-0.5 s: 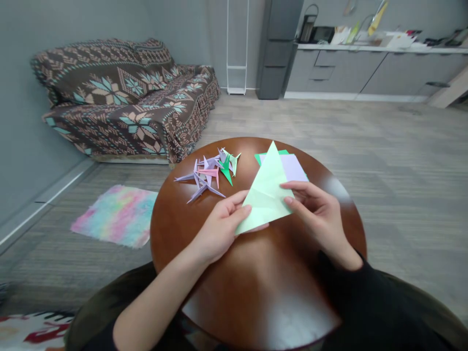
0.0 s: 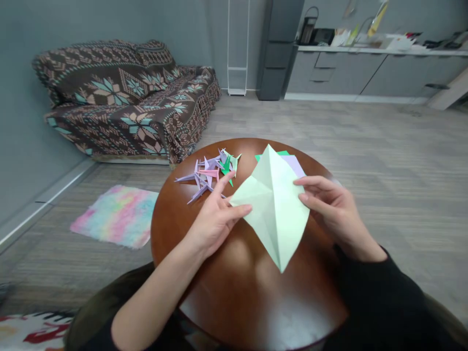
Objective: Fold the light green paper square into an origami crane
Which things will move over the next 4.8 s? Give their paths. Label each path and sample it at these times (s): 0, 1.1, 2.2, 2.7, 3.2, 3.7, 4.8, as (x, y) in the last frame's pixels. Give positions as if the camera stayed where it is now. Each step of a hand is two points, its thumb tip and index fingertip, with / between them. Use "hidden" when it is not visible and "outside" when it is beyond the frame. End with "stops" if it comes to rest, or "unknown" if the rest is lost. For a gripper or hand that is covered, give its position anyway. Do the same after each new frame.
light green paper square: (273, 203) (286, 220) (248, 215) (253, 220) (269, 217) (251, 230) (260, 205)
left hand: (253, 206)/(235, 172) (258, 217)/(249, 223) (247, 194)/(257, 192) (235, 192)/(250, 186) (234, 192)/(247, 180) (241, 195)/(244, 202) (241, 192)/(264, 186)
right hand: (299, 196)/(295, 185) (305, 189)/(307, 184) (266, 223)/(275, 230) (270, 215)/(268, 217) (275, 204)/(274, 202) (301, 189)/(297, 183) (266, 240)/(248, 232)

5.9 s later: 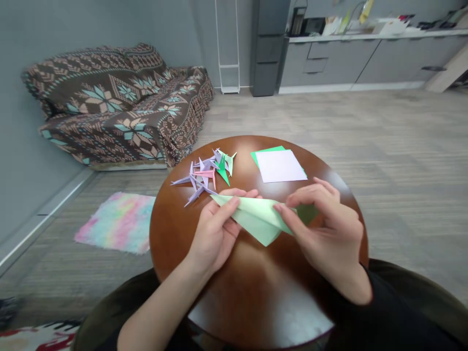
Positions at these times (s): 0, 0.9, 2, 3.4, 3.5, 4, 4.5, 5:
light green paper square: (260, 216) (264, 213) (266, 222) (243, 291) (246, 288) (265, 286) (268, 236) (269, 234)
left hand: (240, 198)/(244, 194) (247, 204)/(235, 186) (244, 203)/(245, 198) (269, 230)/(267, 235) (272, 233)/(269, 233) (283, 246)/(271, 226) (255, 219)/(249, 216) (254, 219)/(247, 207)
right hand: (282, 205)/(290, 215) (287, 205)/(303, 211) (278, 222)/(281, 231) (270, 234)/(276, 237) (270, 234)/(277, 236) (272, 225)/(276, 238) (274, 233)/(281, 249) (277, 231)/(283, 246)

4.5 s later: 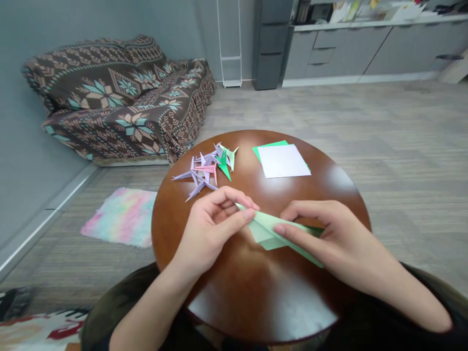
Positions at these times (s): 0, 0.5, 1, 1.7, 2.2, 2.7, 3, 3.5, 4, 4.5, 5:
light green paper square: (270, 231) (271, 230) (273, 223) (272, 232) (273, 235) (273, 233) (273, 235) (274, 238) (277, 247) (271, 242) (268, 236)
left hand: (256, 214)/(250, 211) (256, 214)/(248, 202) (237, 194)/(236, 187) (262, 213)/(258, 223) (258, 209)/(255, 212) (259, 210)/(255, 212) (255, 207)/(252, 209) (258, 208)/(254, 209) (267, 213)/(256, 221) (260, 209)/(254, 216) (262, 213)/(258, 217)
right hand: (276, 228)/(284, 245) (279, 226)/(285, 242) (283, 223)/(288, 238) (274, 228)/(279, 242) (270, 224)/(274, 239) (270, 224)/(275, 238) (271, 226)/(275, 240) (270, 225)/(272, 239) (265, 233)/(267, 239) (267, 234)/(271, 238) (263, 227)/(269, 235)

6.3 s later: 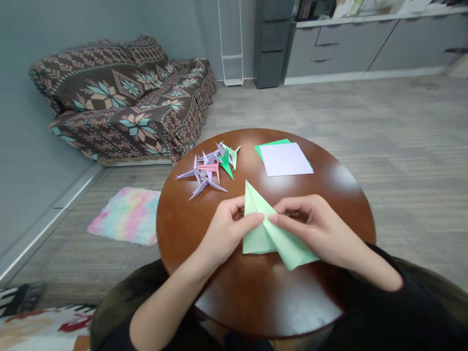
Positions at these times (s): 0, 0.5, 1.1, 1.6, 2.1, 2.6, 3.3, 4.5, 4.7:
light green paper square: (271, 233) (275, 229) (270, 246) (269, 252) (264, 254) (266, 250) (260, 255) (282, 254) (281, 244)
left hand: (268, 219)/(265, 217) (277, 227)/(274, 221) (271, 236)/(267, 239) (268, 237)/(261, 243) (263, 240)/(257, 243) (263, 238)/(259, 241) (259, 242)/(253, 244) (252, 201)/(254, 205) (269, 216)/(259, 221)
right hand: (266, 222)/(271, 233) (269, 215)/(275, 226) (270, 226)/(273, 197) (275, 233)/(274, 199) (290, 209)/(299, 183) (282, 213)/(279, 187) (283, 209)/(287, 185) (282, 239)/(289, 245) (281, 232)/(284, 236)

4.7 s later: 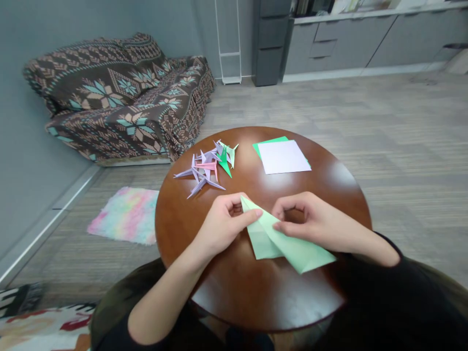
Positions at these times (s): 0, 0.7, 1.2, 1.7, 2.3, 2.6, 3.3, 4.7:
light green paper square: (277, 240) (263, 207) (269, 217) (258, 203) (256, 193) (250, 201) (249, 199) (249, 185)
left hand: (266, 213)/(256, 218) (254, 199)/(249, 186) (250, 197)/(252, 200) (239, 189)/(240, 183) (248, 195)/(248, 183) (228, 184)/(245, 171) (231, 181)/(216, 160) (215, 175)/(215, 164)
right hand: (278, 228)/(280, 232) (274, 208)/(280, 204) (283, 187)/(282, 185) (277, 198)/(271, 185) (275, 198)/(277, 192) (274, 203)/(266, 209) (277, 203)/(279, 200) (297, 183)/(302, 170)

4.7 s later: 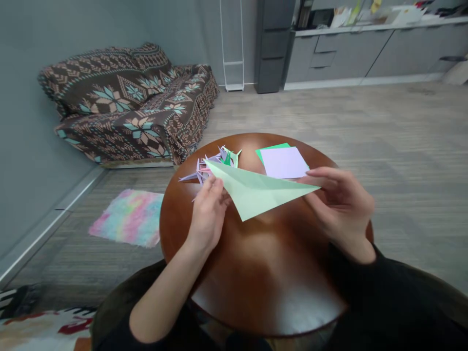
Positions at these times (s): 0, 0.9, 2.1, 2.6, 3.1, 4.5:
light green paper square: (255, 190) (259, 193) (264, 213) (257, 199) (252, 198) (256, 211)
right hand: (301, 189)/(306, 177) (295, 188)/(296, 183) (280, 202)/(271, 195) (282, 191)/(293, 179) (281, 196)/(282, 192) (290, 188)/(289, 187)

